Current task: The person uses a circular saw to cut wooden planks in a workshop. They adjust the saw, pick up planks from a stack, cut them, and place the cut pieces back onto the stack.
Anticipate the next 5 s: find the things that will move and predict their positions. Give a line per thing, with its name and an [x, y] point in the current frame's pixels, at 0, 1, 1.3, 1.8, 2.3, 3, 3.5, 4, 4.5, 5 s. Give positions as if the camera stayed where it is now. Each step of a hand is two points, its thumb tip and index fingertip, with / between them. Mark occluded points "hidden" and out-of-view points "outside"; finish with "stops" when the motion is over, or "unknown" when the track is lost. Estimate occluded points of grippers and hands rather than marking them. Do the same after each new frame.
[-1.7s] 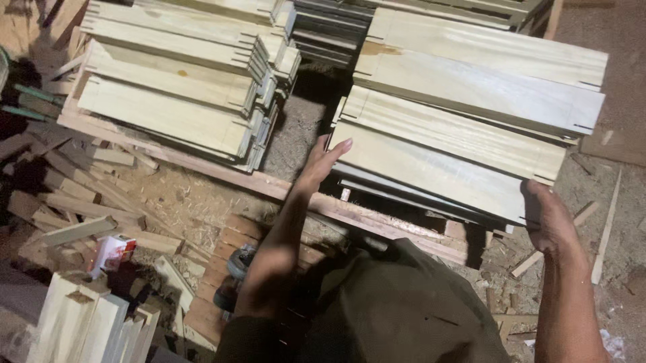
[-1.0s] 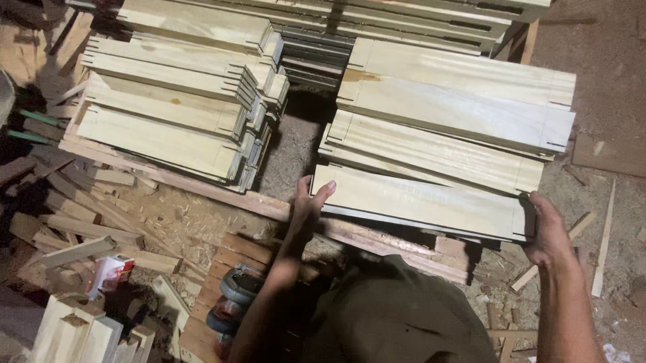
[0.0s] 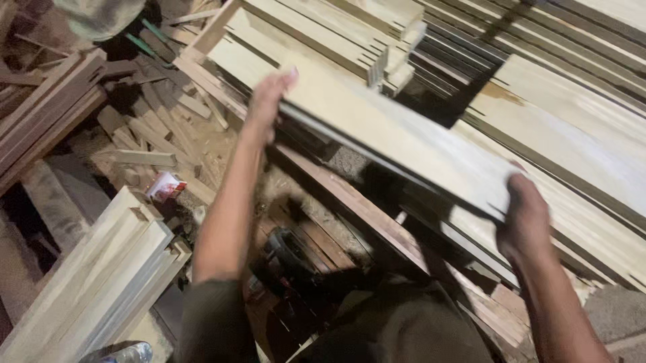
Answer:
bundle of cream planks with grey end: [394, 143] [267, 27] stops
bundle of pale cream slotted planks: [474, 234] [474, 234] [474, 234] [492, 238] [491, 251] [481, 256] [467, 265] [342, 158] [250, 94] [256, 71]
left hand: [290, 71]/[277, 71] [289, 72]/[263, 63] [401, 175]/[388, 159] [431, 190]/[418, 177] [429, 214]/[416, 194] [409, 235]/[392, 223] [374, 221]/[358, 221] [268, 125]/[247, 114] [264, 81]/[228, 77] [271, 75]/[227, 69]
right hand: [513, 178]/[502, 166] [398, 193]/[388, 189] [577, 278]/[592, 289] [571, 270]/[563, 269] [577, 284]/[567, 284] [569, 288]/[561, 288] [543, 246]/[547, 253] [445, 193]/[466, 190] [334, 161]/[368, 104] [387, 192]/[411, 136]

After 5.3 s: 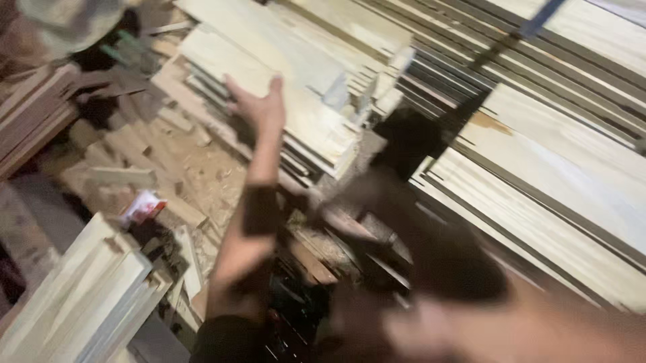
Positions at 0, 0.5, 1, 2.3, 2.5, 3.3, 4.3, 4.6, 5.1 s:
bundle of cream planks with grey end: [273, 45] [273, 45] [273, 45] [273, 45] [273, 45] [273, 45] [273, 47] [302, 58] [340, 41]
small stack of yellowish slotted planks: [323, 45] [323, 45] [342, 48] [336, 32] [340, 30] [342, 24] [370, 12] stops
left hand: [283, 73]/[223, 71] [290, 79]/[234, 75] [289, 77]/[232, 73] [293, 79]/[236, 76] [297, 82]/[244, 82] [303, 79]/[250, 80] [295, 82]/[244, 81] [293, 86]/[246, 85] [293, 83]/[243, 79]
right hand: [409, 184]/[429, 132] [358, 112]/[387, 75] [410, 86]/[417, 100] [360, 82]/[365, 36] [360, 89]/[376, 38] [372, 70]/[384, 57] [311, 92]/[321, 45] [344, 66]/[351, 72] [370, 90]/[378, 62]

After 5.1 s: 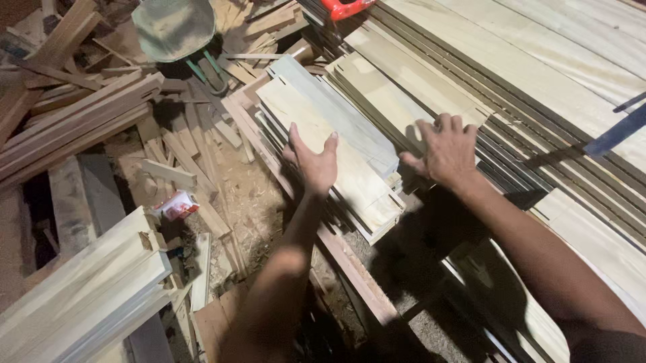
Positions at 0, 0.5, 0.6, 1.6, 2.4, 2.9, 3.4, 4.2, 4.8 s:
bundle of stripe-grained planks: hidden hidden hidden [572, 346] outside outside [598, 316] [511, 130] [443, 63]
left hand: [335, 136]/[289, 123] [338, 140]/[292, 130] [338, 138]/[291, 126] [335, 127]/[291, 115] [500, 276]/[467, 261] [493, 296]/[449, 266] [495, 220]/[478, 215] [506, 123]/[439, 129] [465, 83]/[415, 83]
right hand: [409, 153]/[422, 127] [407, 145]/[403, 121] [421, 140]/[433, 120] outside outside outside outside [573, 175]/[553, 176] [508, 107]/[497, 113]

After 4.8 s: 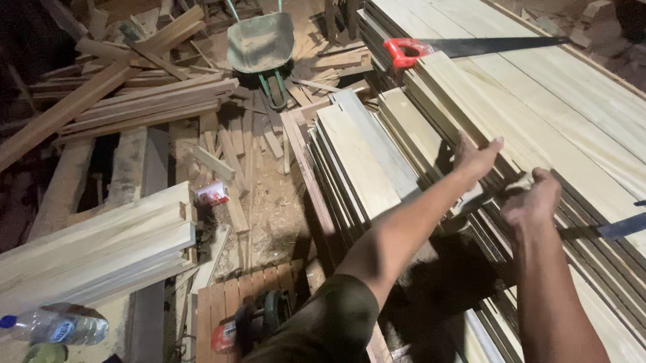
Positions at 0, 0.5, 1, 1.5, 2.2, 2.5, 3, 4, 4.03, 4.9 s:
bundle of stripe-grained planks: [485, 121] [478, 103] [509, 128] stops
bundle of grey planks with brown stain: outside outside outside outside outside [573, 300] [485, 167] [511, 170] stops
left hand: [502, 143]/[457, 134] [496, 135]/[457, 135] [578, 306]/[532, 262] outside/[548, 351] [559, 325]/[486, 283] [518, 217]/[452, 204] [516, 202]/[467, 178] [583, 311]/[543, 281] [587, 313]/[543, 282] [562, 283]/[520, 240]
right hand: [538, 172]/[527, 175] [523, 313]/[502, 292] outside outside outside outside [557, 236]/[536, 230] outside outside outside

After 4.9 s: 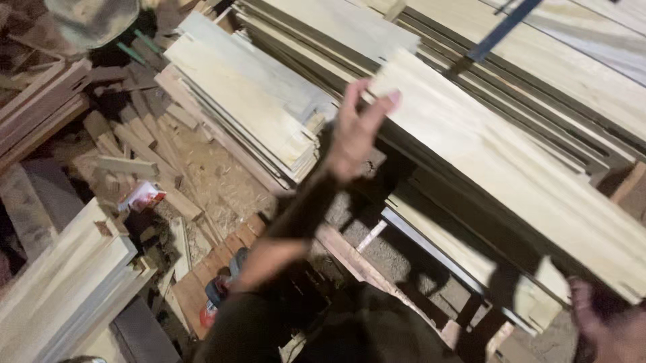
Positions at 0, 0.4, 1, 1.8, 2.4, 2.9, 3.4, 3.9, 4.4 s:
thick bundle of yellowish planks: [510, 176] [380, 148] [324, 99] [239, 43] [234, 42] [241, 30] [274, 14] stops
left hand: [392, 102]/[371, 86] [289, 44]/[296, 59] [275, 66]/[238, 32] [318, 165]/[269, 116] [307, 172]/[256, 117] [300, 157]/[261, 106] [297, 141]/[257, 113] [420, 199]/[405, 178] [418, 205]/[409, 191]
right hand: [639, 273]/[613, 260] [481, 247]/[474, 266] [401, 168]/[444, 174] [298, 79]/[339, 80] [315, 89]/[337, 101] [310, 77]/[348, 87] [498, 250]/[511, 239] [563, 311]/[571, 315] [547, 304]/[534, 307]

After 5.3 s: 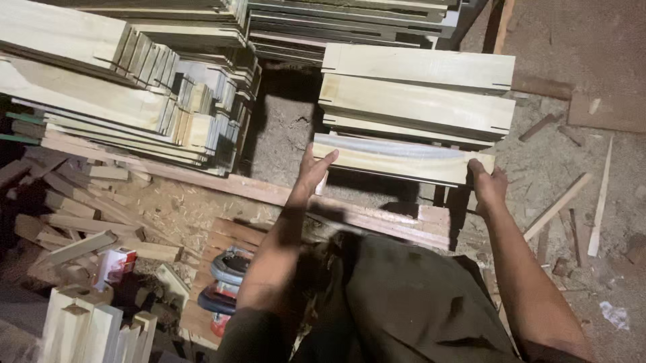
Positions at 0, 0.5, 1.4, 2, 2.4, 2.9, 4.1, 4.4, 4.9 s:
left hand: [335, 148]/[324, 137] [332, 150]/[317, 140] [326, 162]/[320, 149] [319, 157]/[317, 161] [324, 156]/[322, 147] [319, 149]/[310, 138] [325, 144]/[314, 145] [339, 153]/[319, 132] [325, 101]/[309, 97]
right hand: [472, 157]/[474, 158] [472, 158]/[485, 163] [501, 169]/[511, 158] [496, 192]/[496, 174] [489, 180]/[497, 163] [510, 154]/[520, 148] [487, 158]/[481, 164] [487, 153]/[494, 156] [503, 103]/[502, 105]

